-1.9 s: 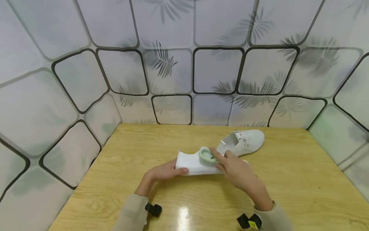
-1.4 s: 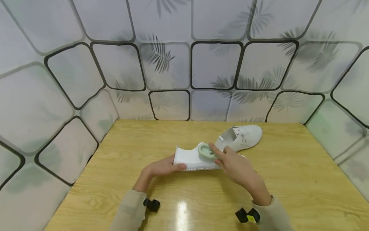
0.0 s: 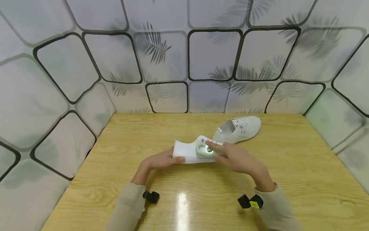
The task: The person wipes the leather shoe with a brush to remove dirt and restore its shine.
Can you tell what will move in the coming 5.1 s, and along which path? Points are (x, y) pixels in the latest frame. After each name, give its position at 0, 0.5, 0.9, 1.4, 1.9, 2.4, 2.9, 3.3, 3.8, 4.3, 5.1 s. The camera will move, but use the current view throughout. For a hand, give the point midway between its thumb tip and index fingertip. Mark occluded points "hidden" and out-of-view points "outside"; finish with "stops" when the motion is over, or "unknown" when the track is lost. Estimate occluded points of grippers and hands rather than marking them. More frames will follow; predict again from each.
pale green shoe brush: (208, 151) (215, 150) (209, 149) (214, 151) (232, 148) (231, 148) (228, 150) (220, 150) (224, 145) (227, 143) (239, 146)
right hand: (211, 148) (219, 147) (216, 147) (217, 149) (230, 146) (232, 146) (232, 147) (228, 147) (231, 144) (233, 143) (240, 144)

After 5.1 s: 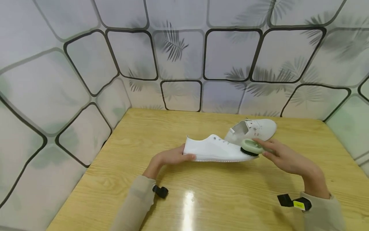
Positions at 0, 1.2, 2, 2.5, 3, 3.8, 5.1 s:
white leather shoe: (219, 150) (219, 152) (221, 154) (221, 157) (222, 160) (224, 161) (224, 164)
pale green shoe brush: (253, 148) (253, 148) (253, 148) (253, 151) (254, 153) (260, 155) (259, 159)
left hand: (196, 150) (195, 151) (196, 150) (196, 158) (196, 161) (200, 160) (201, 161)
right hand: (254, 146) (254, 148) (258, 146) (254, 149) (254, 152) (259, 156) (257, 159)

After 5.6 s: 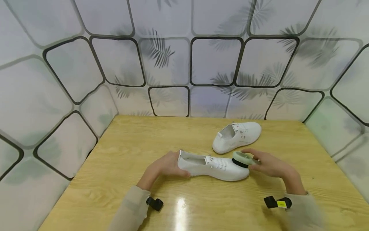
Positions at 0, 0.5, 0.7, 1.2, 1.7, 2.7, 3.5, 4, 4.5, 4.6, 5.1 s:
white leather shoe: (213, 167) (213, 166) (213, 167) (213, 166) (212, 167) (214, 165) (213, 160) stops
pale green shoe brush: (244, 159) (246, 159) (235, 158) (239, 156) (236, 156) (245, 160) (250, 152) (236, 147) (229, 155) (238, 151) (241, 159)
left hand: (190, 165) (189, 165) (190, 165) (190, 165) (189, 166) (187, 153) (186, 149) (186, 147) stops
right hand: (243, 159) (244, 159) (238, 158) (241, 156) (238, 157) (245, 162) (247, 156) (235, 150) (234, 152) (238, 153) (245, 156)

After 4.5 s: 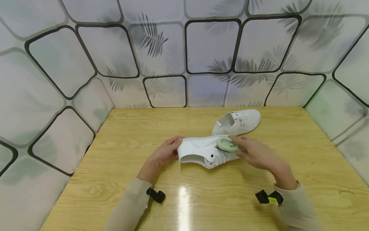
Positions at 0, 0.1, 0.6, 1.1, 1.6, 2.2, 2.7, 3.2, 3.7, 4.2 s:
pale green shoe brush: (228, 146) (238, 141) (241, 149) (240, 145) (228, 139) (228, 143) (225, 138) (218, 143) (222, 147) (225, 142)
right hand: (234, 143) (238, 143) (245, 146) (239, 144) (232, 140) (230, 141) (227, 140) stops

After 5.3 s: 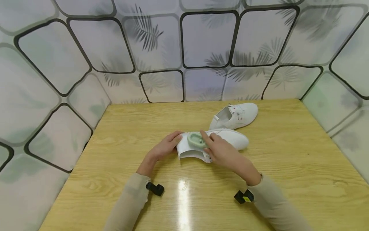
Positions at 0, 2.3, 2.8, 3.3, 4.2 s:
pale green shoe brush: (198, 141) hidden (198, 138) (205, 141) (215, 139)

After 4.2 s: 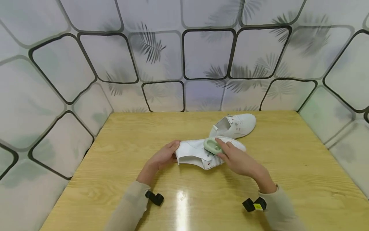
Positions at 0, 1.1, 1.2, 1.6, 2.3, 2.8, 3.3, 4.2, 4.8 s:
pale green shoe brush: (214, 146) (228, 146) (231, 143) (234, 141) (231, 144) (234, 142) (232, 147) (235, 148) (247, 151)
left hand: (182, 142) (182, 142) (182, 142) (182, 142) (182, 142) (182, 145) (178, 149) (183, 158) (183, 159)
right hand: (219, 144) (229, 144) (231, 143) (233, 142) (234, 144) (235, 141) (235, 145) (239, 147) (247, 152)

